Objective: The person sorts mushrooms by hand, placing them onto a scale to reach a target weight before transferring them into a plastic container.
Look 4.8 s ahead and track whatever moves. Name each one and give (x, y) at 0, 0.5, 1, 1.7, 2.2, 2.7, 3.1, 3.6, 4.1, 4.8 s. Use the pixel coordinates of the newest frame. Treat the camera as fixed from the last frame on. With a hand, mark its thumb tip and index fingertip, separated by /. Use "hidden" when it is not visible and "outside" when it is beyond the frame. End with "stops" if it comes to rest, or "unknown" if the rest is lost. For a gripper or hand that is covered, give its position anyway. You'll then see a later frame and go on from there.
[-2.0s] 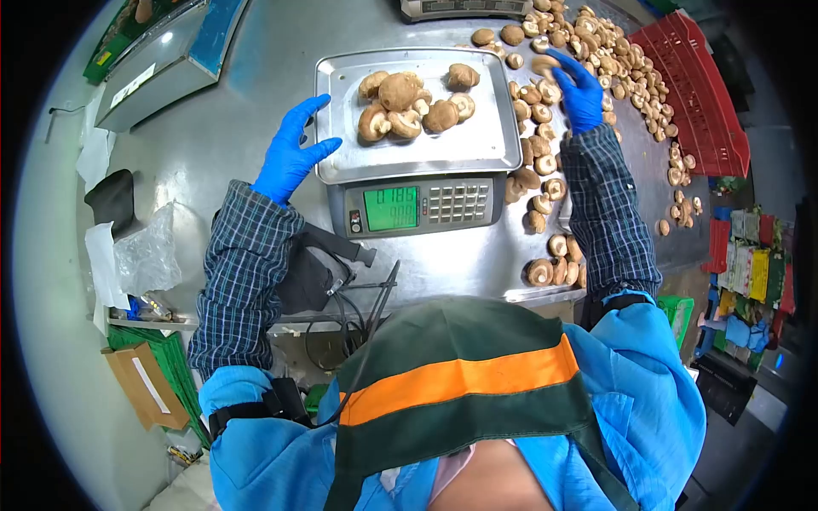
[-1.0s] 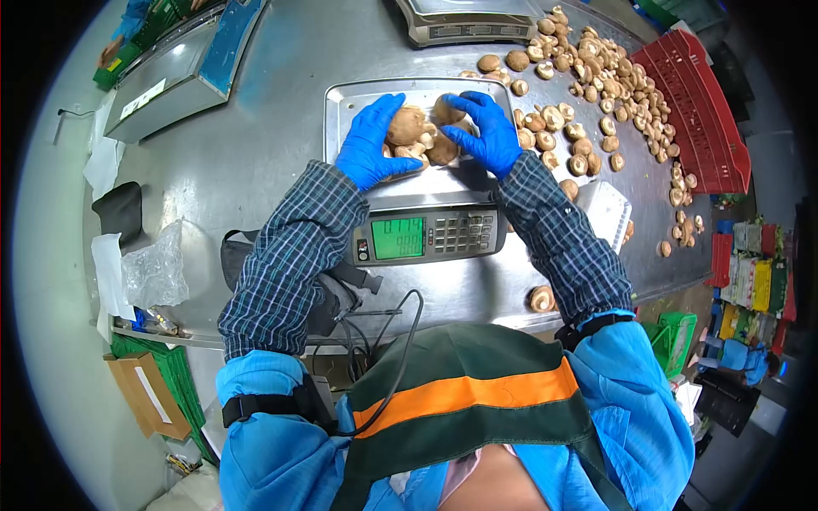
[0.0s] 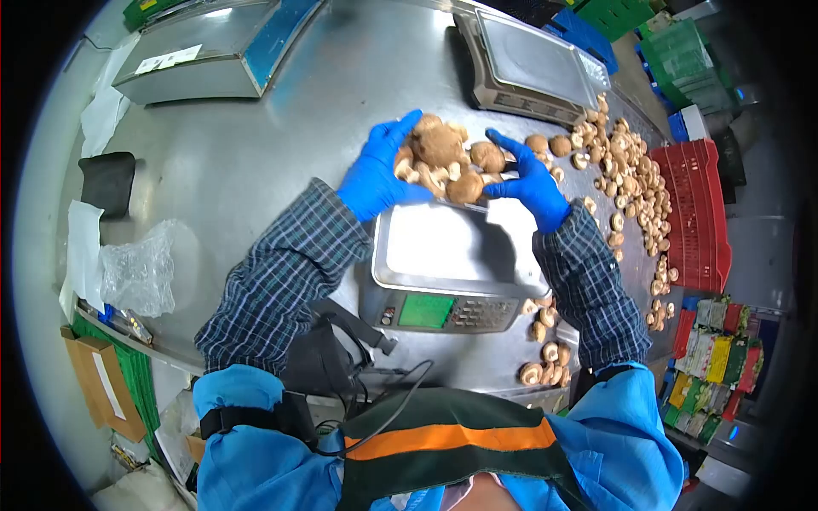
clear plastic tray of mushrooms: (445, 162) (315, 90) (329, 12) (329, 12) (329, 12) (329, 12) (329, 12) hidden hidden hidden
clear plastic tray of mushrooms: hidden hidden hidden (589, 311) (590, 312) (608, 322) (602, 309) (635, 273) (616, 209) (629, 216)
left hand: (430, 197)/(417, 116) (323, 116)/(310, 70) (327, 146)/(321, 101) (545, 291)/(572, 263) (567, 315)/(590, 288) (582, 336)/(581, 305) (600, 328)/(607, 305) (614, 218)/(615, 190) (619, 195)/(616, 154) (633, 241)/(663, 200)
right hand: (485, 194)/(488, 136) (356, 110)/(365, 75) (586, 223)/(597, 193) (583, 348)/(583, 347) (577, 355)/(581, 351) (596, 356)/(600, 352) (635, 334)/(636, 319) (648, 271)/(648, 262) (634, 188)/(627, 189) (649, 218)/(631, 202)

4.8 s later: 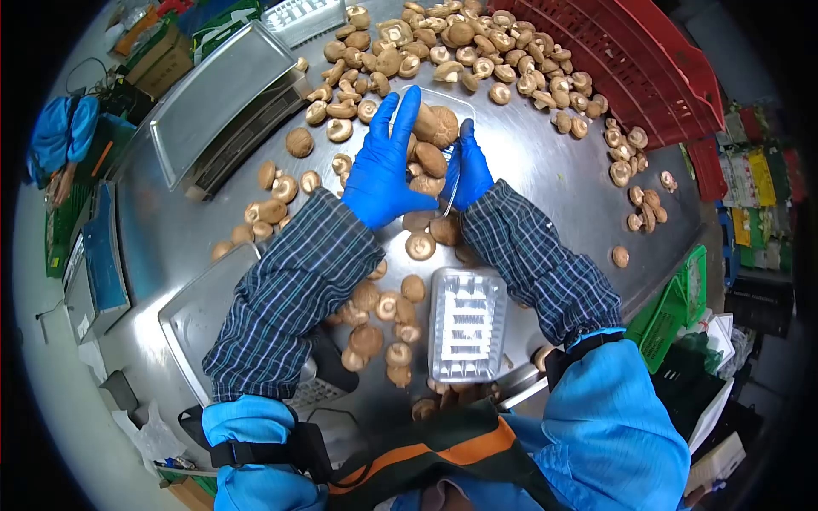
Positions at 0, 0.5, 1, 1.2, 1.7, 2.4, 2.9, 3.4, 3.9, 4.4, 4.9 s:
clear plastic tray of mushrooms: (432, 147) (330, 287) (216, 344) stops
brown mushroom: hidden hidden hidden hidden hidden (358, 245) (202, 348) (210, 339) stops
brown mushroom: hidden hidden hidden hidden hidden hidden hidden hidden (293, 229) (228, 321) (228, 321)
left hand: (436, 196)/(417, 91) (348, 390)/(221, 337) (231, 383)/(178, 340) (220, 379)/(175, 332) (193, 387)/(163, 361) (198, 378)/(173, 351) (203, 377)/(171, 349) (208, 372)/(173, 346) (198, 375)/(166, 351) (193, 368)/(169, 343) (187, 393)/(168, 372)
right hand: (469, 119)/(414, 126) (399, 247)/(323, 239) (250, 366)/(256, 331) (286, 339)/(281, 318) (357, 248)/(369, 216) (349, 266)/(346, 236) (206, 360)/(183, 354) (324, 236)/(315, 201) (280, 250)/(277, 215) (329, 284)/(309, 257) (398, 257)/(382, 245)

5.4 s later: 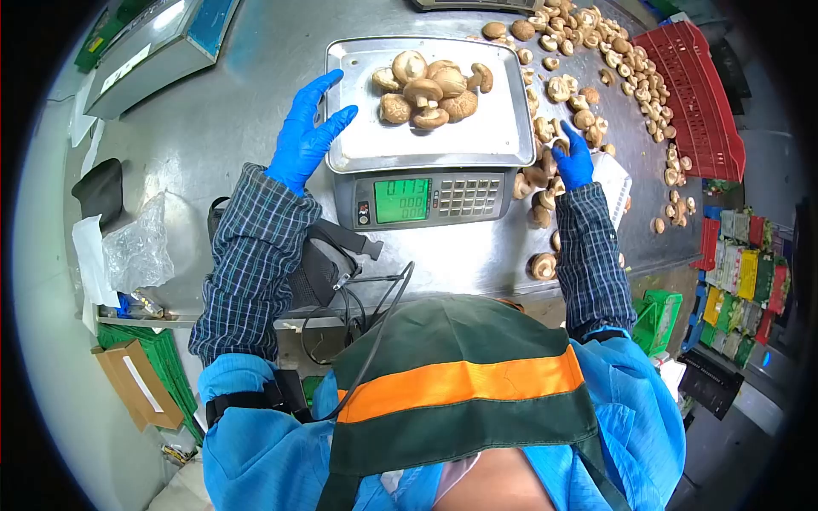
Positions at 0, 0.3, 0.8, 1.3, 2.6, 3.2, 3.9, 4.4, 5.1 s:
clear plastic tray of mushrooms: (428, 93) (434, 91) (340, 15) (274, 46) stops
clear plastic tray of mushrooms: hidden hidden hidden hidden (607, 199) (554, 186) (518, 213) (572, 239) (555, 208)
left hand: (350, 113)/(336, 76) (415, 134)/(381, 58) (334, 49)/outside (270, 69)/(243, 36) (550, 163)/(566, 131) (549, 216)/(547, 201) (518, 232)/(518, 218) (561, 241)/(562, 225) (549, 238)/(547, 172)
right hand: (554, 148)/(564, 122) (475, 107)/(496, 66) (368, 28)/outside (289, 44)/(294, 21) (597, 238)/(597, 237) (573, 276)/(602, 247) (557, 251)/(583, 225) (595, 231)/(584, 213) (582, 214)/(575, 208)

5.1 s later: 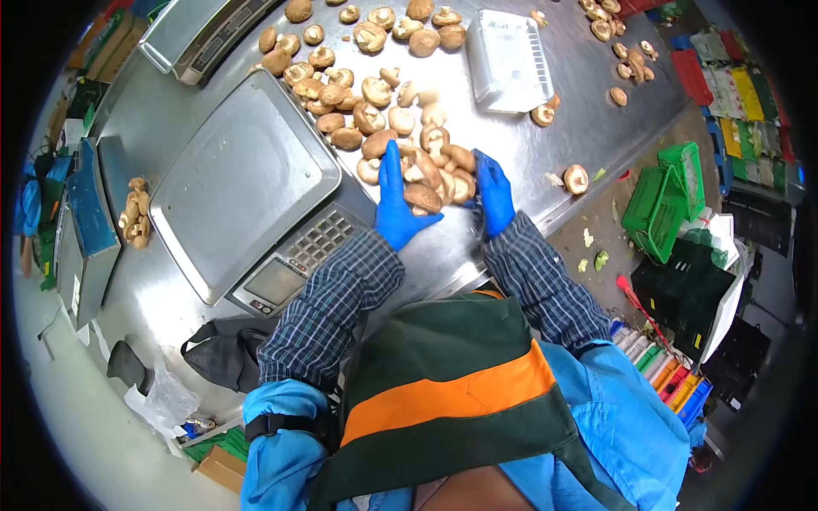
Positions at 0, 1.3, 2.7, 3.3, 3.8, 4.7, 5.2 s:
clear plastic tray of mushrooms: (435, 179) (224, 203) (216, 224) stops
brown mushroom: hidden hidden (168, 212) (181, 211) (185, 222) stops
brown mushroom: hidden hidden (229, 113) (218, 174) (235, 173) stops
left hand: (444, 220)/(395, 149) (231, 252)/(178, 193) (169, 207)/(162, 185) (193, 215)/(166, 195) (190, 219)/(169, 205) (174, 270)/(155, 245) (203, 253)/(158, 229)
right hand: (479, 161)/(474, 153) (288, 223)/(287, 192) (210, 127)/(208, 93) (223, 213)/(202, 161) (240, 239)/(230, 133) (285, 179)/(295, 87) (249, 189)/(239, 115)

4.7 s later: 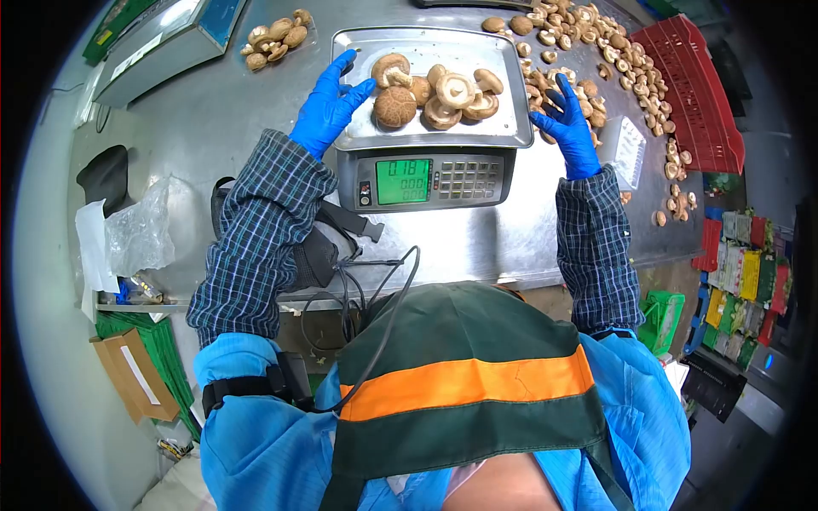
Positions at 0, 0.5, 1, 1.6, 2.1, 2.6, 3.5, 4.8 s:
brown mushroom: (488, 80) (488, 80) (486, 63) (484, 72) (479, 42) (566, 181) (534, 197) (534, 197)
small brown mushroom: hidden hidden hidden (442, 70) (456, 60) (474, 46) (464, 41) (473, 80)
left hand: (372, 84)/(351, 55) (401, 100)/(367, 48) (393, 92)/(381, 44) (443, 84)/(449, 52) (482, 62)/(497, 18) (345, 99)/(315, 52) (411, 119)/(374, 47) (402, 120)/(364, 45)
right hand: (530, 116)/(559, 78) (506, 98)/(529, 58) (483, 81)/(491, 44) (484, 88)/(491, 55) (492, 40)/(484, 9) (569, 171)/(563, 162) (463, 59)/(446, 30) (505, 124)/(512, 68)

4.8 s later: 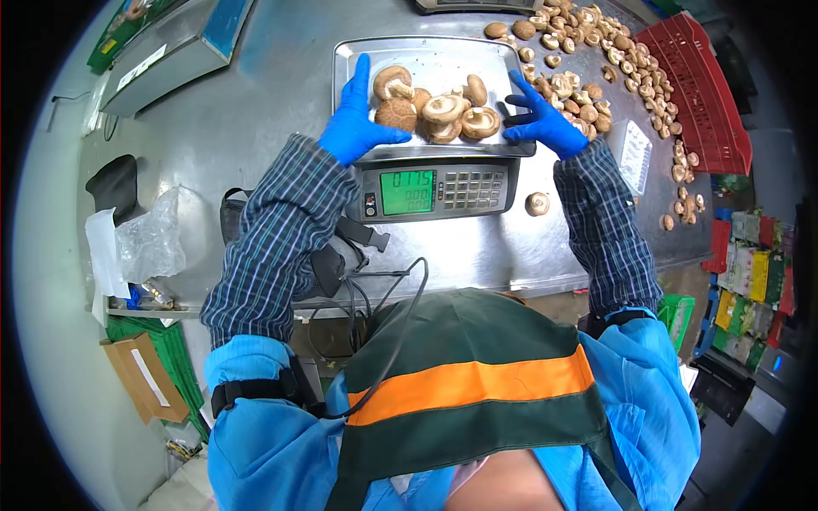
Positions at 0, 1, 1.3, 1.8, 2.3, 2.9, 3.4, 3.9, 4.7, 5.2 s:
clear plastic tray of mushrooms: (435, 107) (283, 65) (280, 62) stops
handful of brown mushrooms: hidden hidden hidden hidden (640, 56) (633, 63) (634, 77) (607, 87) (574, 113) (574, 113)
left hand: (404, 132)/(364, 58) (272, 80)/(241, 48) (265, 82)/(232, 58) (386, 47)/(392, 4) (541, 47)/(552, 19) (606, 42)/(612, 20) (637, 63)/(627, 41) (602, 89)/(618, 72) (586, 195)/(601, 169) (549, 245)/(560, 214)
right hand: (507, 134)/(513, 76) (304, 63)/(301, 35) (339, 26)/outside (628, 193)/(643, 176) (679, 152)/(689, 140) (669, 93)/(673, 94) (646, 77)/(654, 75) (607, 94)/(610, 68) (633, 187)/(633, 175) (627, 188)/(626, 188)

